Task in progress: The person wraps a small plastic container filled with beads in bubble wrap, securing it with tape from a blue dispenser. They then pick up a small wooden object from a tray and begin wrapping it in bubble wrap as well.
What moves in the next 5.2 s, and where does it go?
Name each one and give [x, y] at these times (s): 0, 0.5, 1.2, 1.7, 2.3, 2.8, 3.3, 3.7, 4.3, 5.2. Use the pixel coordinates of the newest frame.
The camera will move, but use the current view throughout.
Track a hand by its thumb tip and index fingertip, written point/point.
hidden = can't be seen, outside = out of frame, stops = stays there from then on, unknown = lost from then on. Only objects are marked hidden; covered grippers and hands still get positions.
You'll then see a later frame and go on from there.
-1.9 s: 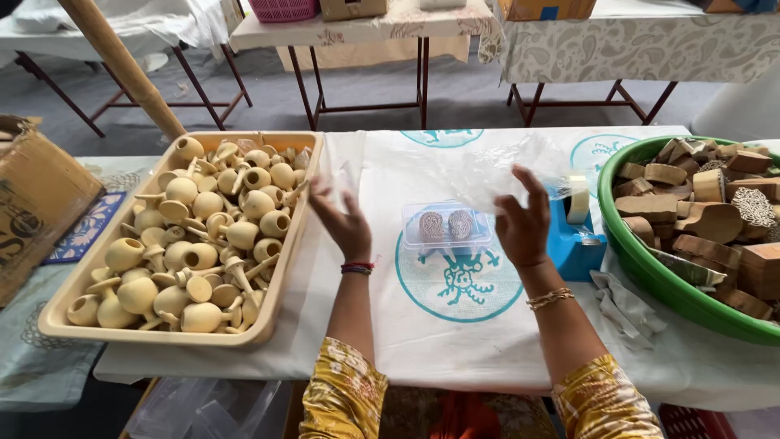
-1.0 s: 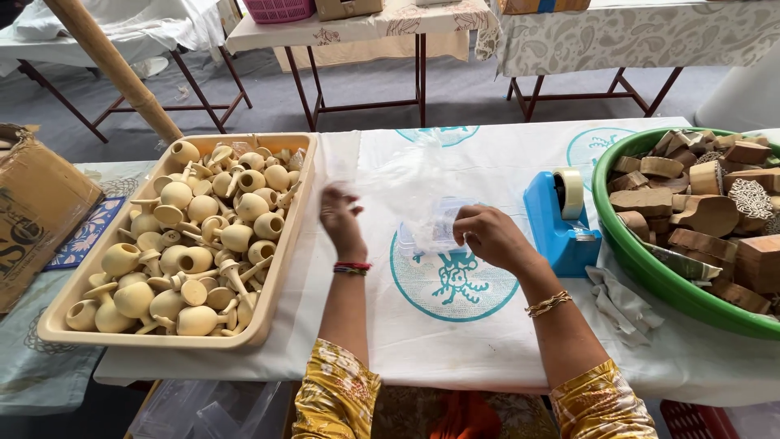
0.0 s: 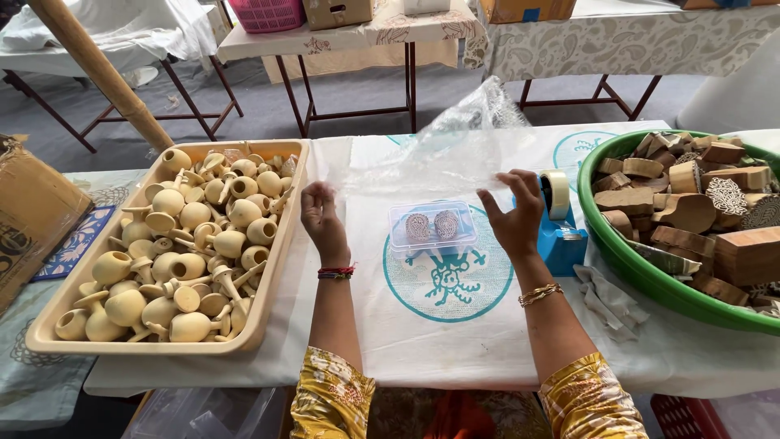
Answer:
clear bubble wrap sheet: [439, 152] [498, 158] [446, 183] [460, 152] [431, 181] [436, 203] [425, 196] [428, 196] [410, 178] [427, 232]
small clear plastic container: [433, 227] [433, 227] [433, 227] [433, 227] [433, 227] [433, 227] [433, 227] [433, 227] [431, 223] [409, 224]
left hand: [326, 189]/[330, 188] [429, 236]/[428, 190] [391, 205]/[387, 208] [384, 199]/[383, 199] [357, 206]/[362, 197] [349, 224]/[361, 210] [426, 264]/[423, 205] [399, 219]/[402, 209] [403, 222]/[413, 196] [437, 327]/[430, 276]
right hand: [478, 190]/[494, 178] [441, 226]/[428, 220] [509, 185]/[509, 183] [513, 184]/[513, 177] [462, 223]/[463, 224] [412, 275]/[410, 262] [440, 241]/[439, 225] [406, 315]/[386, 295] [447, 266]/[442, 208] [425, 261]/[424, 204]

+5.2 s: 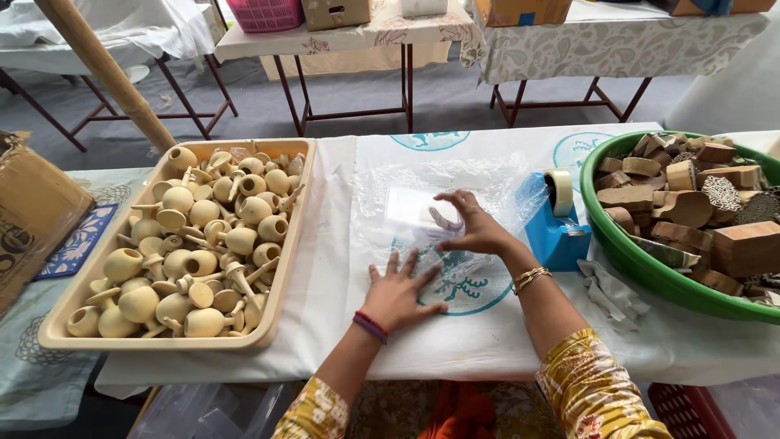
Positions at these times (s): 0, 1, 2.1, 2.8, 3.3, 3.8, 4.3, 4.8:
clear bubble wrap sheet: [436, 222] [447, 218] [453, 232] [435, 222] [436, 204] [431, 199] [429, 202] [430, 206]
small clear plastic container: [424, 212] [433, 227] [440, 191] [437, 222] [442, 207] [434, 214] stops
left hand: [447, 312]/[439, 265] [419, 285]/[403, 269] [403, 284]/[372, 225] [400, 273]/[373, 229] [413, 239]/[416, 233] [408, 202]/[393, 202] [423, 200]/[421, 194] [419, 198]/[421, 197]
right hand: [435, 250]/[433, 196] [454, 269]/[441, 205] [461, 210]/[465, 193] [457, 250]/[468, 188] [465, 240]/[468, 182] [480, 200]/[493, 193] [474, 237]/[481, 226] [464, 242]/[484, 238]

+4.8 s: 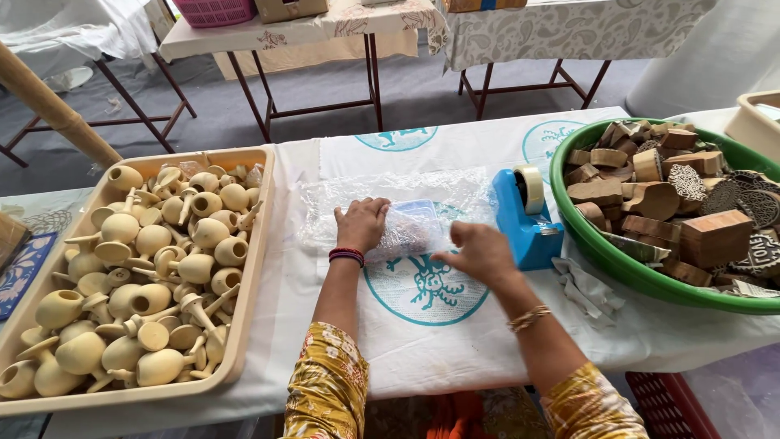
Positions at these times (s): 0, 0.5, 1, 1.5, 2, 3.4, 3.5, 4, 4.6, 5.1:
small clear plastic container: [400, 228] [400, 224] [396, 238] [387, 240] stops
left hand: [385, 206]/[387, 205] [380, 202]/[384, 202] [385, 212]/[388, 212] [371, 217]/[358, 211] [351, 230]/[334, 208] [337, 256]/[339, 225] [323, 243]/[322, 235] [382, 221]/[371, 206] [377, 211]/[376, 213] [365, 213]/[364, 209]
right hand: [433, 252]/[454, 246] [449, 232]/[449, 231] [473, 200]/[478, 190] [397, 244]/[391, 223] [401, 243]/[394, 224] [399, 245]/[392, 226] [399, 244]/[392, 226] [400, 243]/[394, 224] [399, 244]/[393, 225] [397, 248]/[401, 219]

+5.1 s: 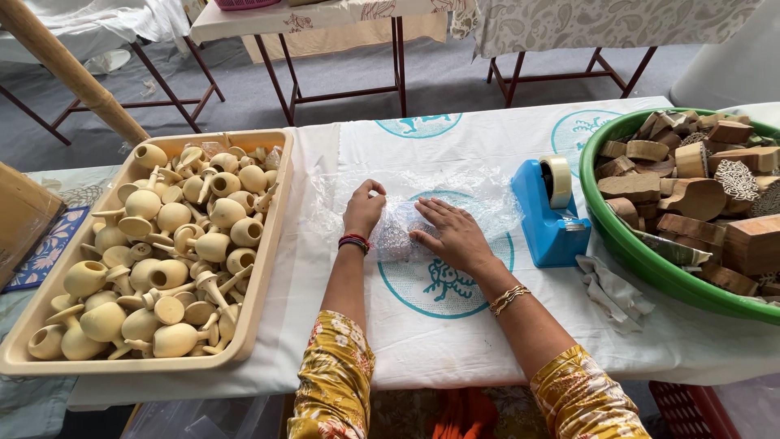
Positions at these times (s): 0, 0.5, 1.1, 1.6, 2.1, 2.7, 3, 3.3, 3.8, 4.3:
left hand: [382, 199]/[381, 195] [408, 208]/[408, 199] [390, 206]/[390, 203] [394, 219]/[388, 200] [393, 208]/[390, 205] [385, 189]/[380, 194] [402, 163]/[398, 159] [411, 176]/[408, 171] [403, 209]/[400, 206] [400, 229]/[397, 234]
right hand: [410, 235]/[417, 206] [412, 235]/[419, 204] [412, 235]/[417, 205] [413, 233]/[412, 207] [415, 230]/[411, 219] [398, 232]/[403, 206] [395, 236]/[403, 204] [395, 240]/[404, 204] stops

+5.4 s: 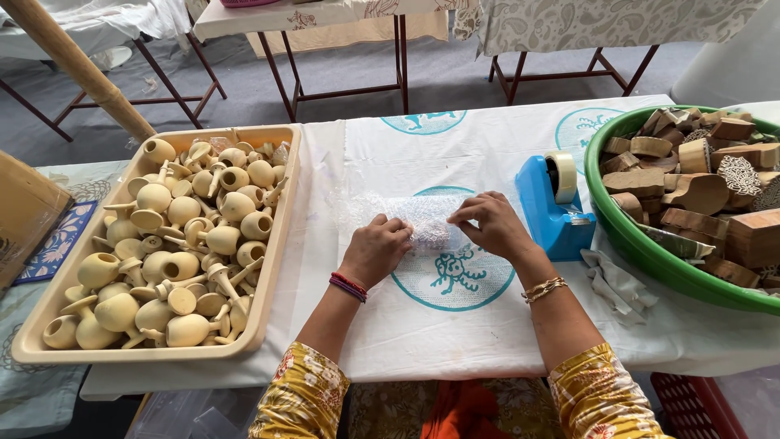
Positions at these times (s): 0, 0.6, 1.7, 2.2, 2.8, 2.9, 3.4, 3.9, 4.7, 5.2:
left hand: [410, 248]/[410, 232] [409, 245]/[409, 230] [349, 208]/[334, 196] [331, 196]/[330, 195] [375, 222]/[390, 196] [369, 229]/[376, 229] [385, 216]/[389, 203] [425, 251]/[428, 222] stops
right hand: [453, 225]/[450, 224] [491, 216]/[490, 186] [409, 249]/[395, 231] [408, 250]/[398, 233] [408, 250]/[396, 233] [408, 250]/[396, 232] [409, 248]/[397, 234] [451, 229]/[448, 218] [571, 205]/[579, 198] [583, 201]/[586, 181]

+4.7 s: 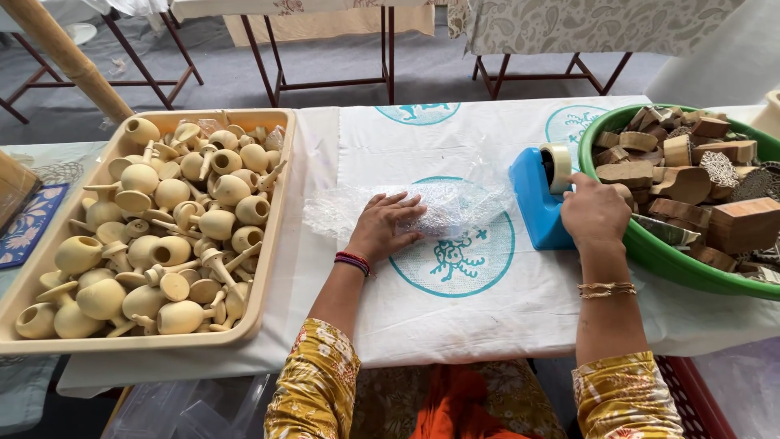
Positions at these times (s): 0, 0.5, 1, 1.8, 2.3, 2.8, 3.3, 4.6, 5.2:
strip of clear tape: hidden hidden hidden [558, 208] [556, 212] [563, 221] [558, 225] [425, 210] [424, 213]
right hand: [567, 194]/[574, 188] [578, 191]/[580, 171] [555, 206]/[576, 182] [551, 213]/[588, 201] [534, 229]/[572, 215] [558, 233]/[579, 236] [561, 241]/[580, 238] [426, 200]/[443, 182] [426, 215]/[449, 196]

